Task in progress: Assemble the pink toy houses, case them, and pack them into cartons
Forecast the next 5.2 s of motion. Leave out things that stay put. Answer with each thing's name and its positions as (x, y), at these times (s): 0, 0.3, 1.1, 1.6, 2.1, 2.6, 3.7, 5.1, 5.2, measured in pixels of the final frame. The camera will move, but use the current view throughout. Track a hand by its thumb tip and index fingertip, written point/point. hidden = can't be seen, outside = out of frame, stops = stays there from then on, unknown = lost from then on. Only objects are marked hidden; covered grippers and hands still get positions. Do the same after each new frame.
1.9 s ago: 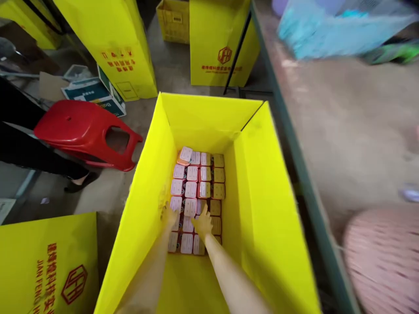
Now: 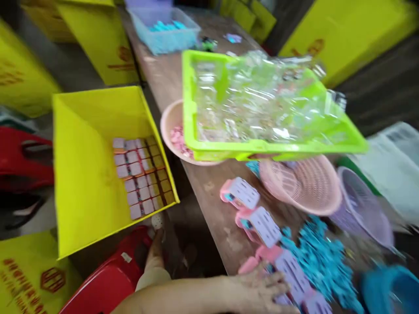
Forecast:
pink toy house with purple base: (278, 297) hidden hidden hidden (268, 296) stops
pink toy house with purple base: hidden hidden (148, 164) (143, 169) (167, 182) (229, 216) hidden hidden hidden
pink toy house with purple base: hidden hidden (159, 159) (157, 164) (149, 193) (244, 246) hidden hidden hidden
left hand: outside/(288, 299) (143, 178)/(146, 169) (149, 164)/(144, 159) (147, 167)/(139, 163) unknown

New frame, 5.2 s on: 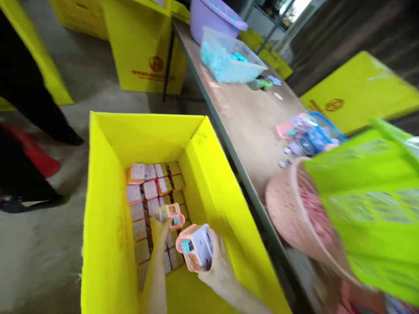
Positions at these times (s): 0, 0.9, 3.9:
pink toy house with purple base: (170, 215) outside (327, 280)
pink toy house with purple base: (196, 247) (393, 300) (365, 277)
left hand: (168, 217)/(161, 213) outside outside
right hand: (197, 261)/(205, 229) outside/(409, 279) outside

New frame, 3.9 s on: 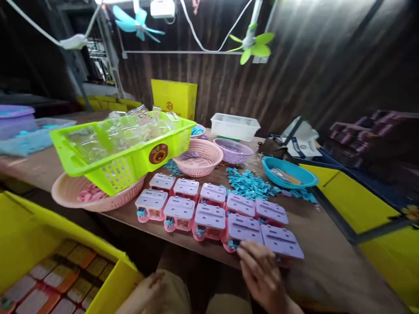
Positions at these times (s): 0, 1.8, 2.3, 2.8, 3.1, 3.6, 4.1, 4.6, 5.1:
small blue plastic clip: hidden hidden hidden hidden hidden (293, 208) (293, 215) (281, 203) (281, 204)

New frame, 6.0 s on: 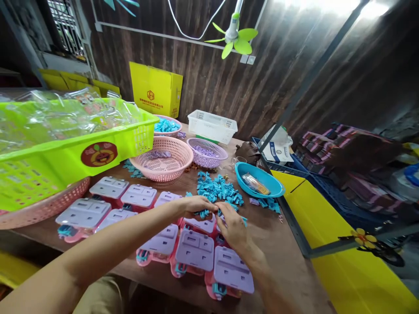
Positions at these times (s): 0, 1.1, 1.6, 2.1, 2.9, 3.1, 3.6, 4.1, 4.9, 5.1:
small blue plastic clip: hidden (209, 213) (201, 196) (210, 211) stops
small blue plastic clip: hidden (170, 192) (181, 194) (183, 195) (182, 197) stops
left hand: (225, 207)/(215, 213) (176, 183)/(173, 193) (183, 192)/(182, 192) (182, 194)/(183, 196) (183, 197)/(187, 196) (189, 188)/(189, 189) (190, 196)/(192, 195) (202, 177)/(202, 178) (111, 183)/(119, 176) (109, 180)/(115, 178)
right hand: (219, 215)/(212, 206) (206, 206)/(207, 213) (196, 192)/(194, 189) (200, 191)/(197, 192) (181, 186)/(182, 182) unknown

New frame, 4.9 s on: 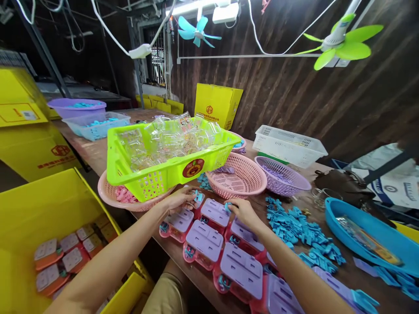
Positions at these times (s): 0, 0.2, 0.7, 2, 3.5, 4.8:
right hand: (228, 207)/(224, 207) (227, 205)/(225, 209) (224, 204)/(221, 211) (268, 231)/(261, 228) (291, 242)/(287, 237) outside

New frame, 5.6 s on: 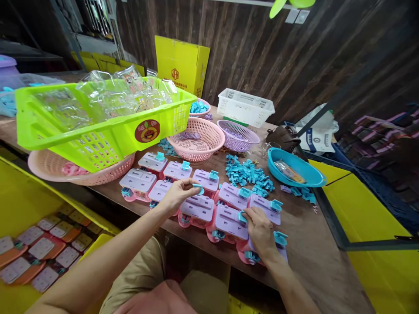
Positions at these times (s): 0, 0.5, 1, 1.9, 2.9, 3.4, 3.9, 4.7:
small blue plastic clip: (198, 189) (206, 197) (207, 198) (208, 203) (208, 203) (208, 203) (208, 203) hidden
small blue plastic clip: hidden hidden hidden hidden hidden (268, 188) (284, 182) (179, 187)
left hand: (204, 190)/(200, 187) (209, 196)/(205, 197) (207, 197)/(206, 198) (226, 239)/(226, 215) (234, 177)/(238, 179) (243, 181)/(242, 179) (256, 178)/(256, 176) (136, 173)/(133, 173)
right hand: (244, 211)/(240, 215) (246, 210)/(241, 217) (247, 212)/(239, 217) (243, 213)/(240, 218) (270, 193)/(266, 191) (266, 190)/(270, 191) (284, 179)/(287, 184) (182, 185)/(179, 190)

